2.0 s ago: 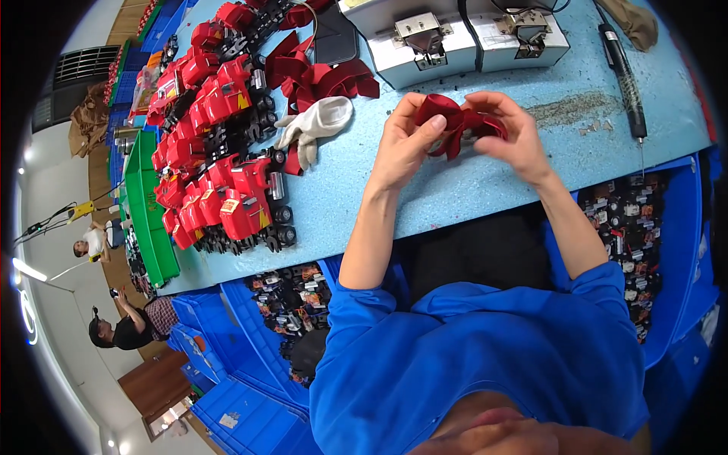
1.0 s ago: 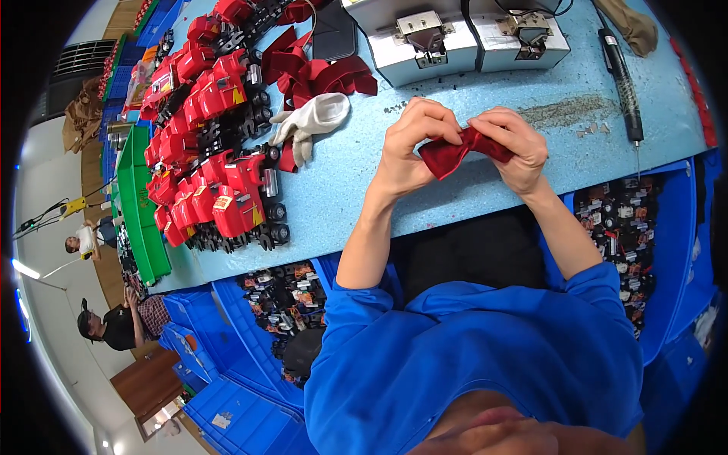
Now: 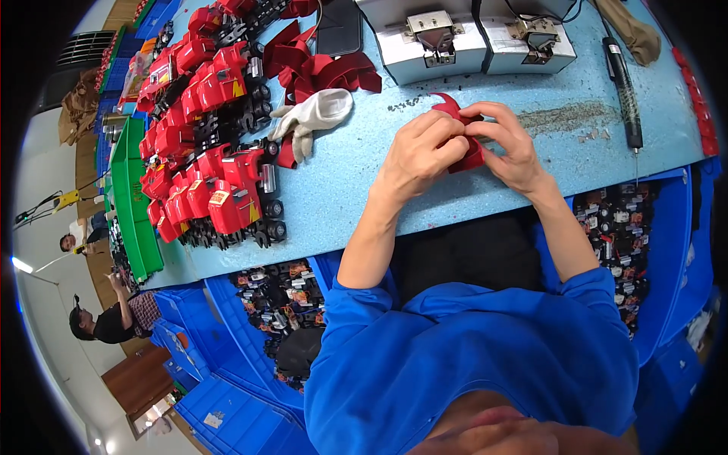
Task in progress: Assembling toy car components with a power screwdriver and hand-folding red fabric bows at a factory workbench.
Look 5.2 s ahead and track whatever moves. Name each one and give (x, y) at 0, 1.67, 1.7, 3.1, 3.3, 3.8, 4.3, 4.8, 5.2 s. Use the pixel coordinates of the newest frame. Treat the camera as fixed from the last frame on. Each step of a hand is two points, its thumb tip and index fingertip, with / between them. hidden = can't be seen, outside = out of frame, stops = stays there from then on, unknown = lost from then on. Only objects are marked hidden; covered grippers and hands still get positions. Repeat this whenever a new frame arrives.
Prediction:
dark red velvet bow: (469, 142) (463, 110) (463, 109) (464, 137) (463, 129) (467, 140) (464, 148) (467, 126) (473, 121)
left hand: (458, 152)/(455, 146) (448, 114)/(444, 106) (447, 114)/(443, 105) (449, 115)/(450, 117) (437, 106)/(442, 109) (451, 112)/(454, 115) (439, 110)/(446, 113) (456, 114)/(455, 122) (457, 108)/(466, 115)
right hand: (478, 144)/(472, 132) (519, 118)/(508, 76) (509, 123)/(506, 76) (470, 147)/(474, 142) (471, 140)/(467, 137) (461, 148)/(471, 163) (456, 165)/(465, 191) (479, 124)/(465, 119) (494, 111)/(478, 115)

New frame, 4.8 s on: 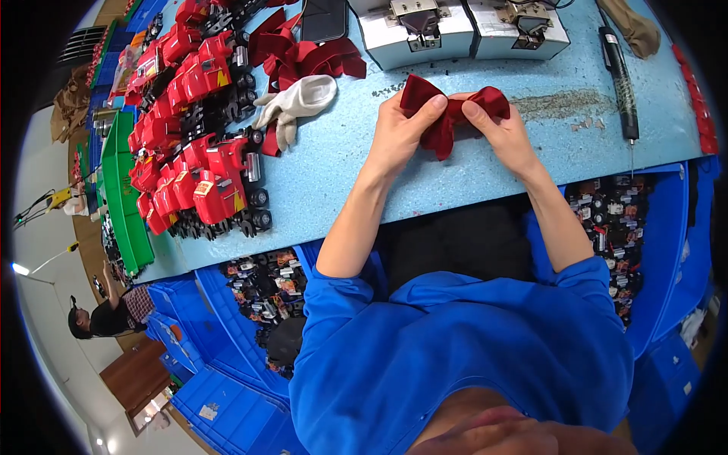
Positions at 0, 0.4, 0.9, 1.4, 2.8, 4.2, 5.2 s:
dark red velvet bow: (452, 111) (458, 106) (466, 98) (439, 91) (450, 80) (459, 106) (463, 133)
left hand: (440, 99)/(440, 107) (441, 93)/(451, 100) (447, 95)/(447, 97) (423, 89)/(427, 93) (418, 99)/(400, 71) (438, 102)/(431, 87) (462, 147)/(457, 122)
right hand: (464, 109)/(450, 105) (481, 96)/(464, 100) (488, 93)/(474, 98) (555, 76)/(499, 67) (488, 89)/(491, 63) (502, 111)/(481, 85) (483, 156)/(490, 121)

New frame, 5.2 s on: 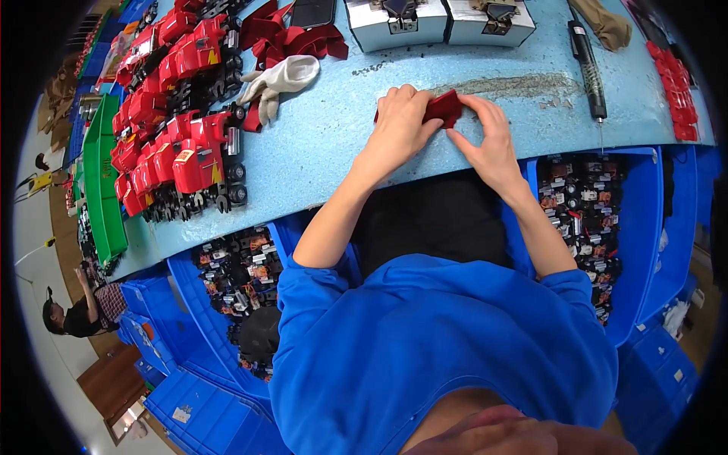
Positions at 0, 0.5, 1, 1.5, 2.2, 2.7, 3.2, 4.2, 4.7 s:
dark red velvet bow: (438, 109) (421, 125) (438, 140) (427, 140) (436, 148) (447, 144) (428, 138) (429, 142) (444, 174)
left hand: (437, 123)/(433, 99) (430, 104)/(427, 103) (453, 112)/(442, 120) (438, 114)/(428, 112) (416, 140)/(413, 131) (436, 147)/(452, 152) (430, 157)/(426, 161) (415, 150)/(418, 144) (433, 169)/(429, 172)
right hand: (456, 131)/(464, 98) (439, 147)/(435, 142) (431, 145)/(428, 166) (430, 159)/(420, 163) (439, 165)/(452, 189) (442, 168)/(445, 193) (464, 143)/(449, 132) (472, 140)/(464, 125) (451, 184)/(458, 170)

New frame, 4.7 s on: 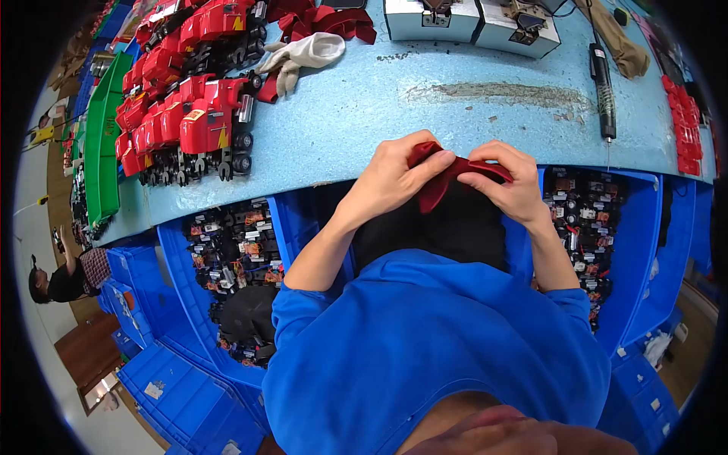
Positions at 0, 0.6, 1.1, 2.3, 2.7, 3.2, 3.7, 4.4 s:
dark red velvet bow: (457, 166) (456, 149) (442, 127) (439, 133) (445, 137) (470, 131) (474, 128) (479, 129)
left hand: (448, 160)/(442, 162) (430, 119)/(443, 137) (410, 106)/(423, 134) (417, 120)/(418, 143) (423, 123)/(424, 150) (459, 147)/(452, 128) (466, 148)/(461, 136) (469, 145)/(463, 140)
right hand: (464, 177)/(473, 164) (499, 123)/(480, 146) (534, 127)/(488, 116) (479, 149)/(491, 104) (476, 145)/(483, 110) (482, 135)/(486, 108) (482, 137)/(486, 115) (481, 132)/(479, 109)

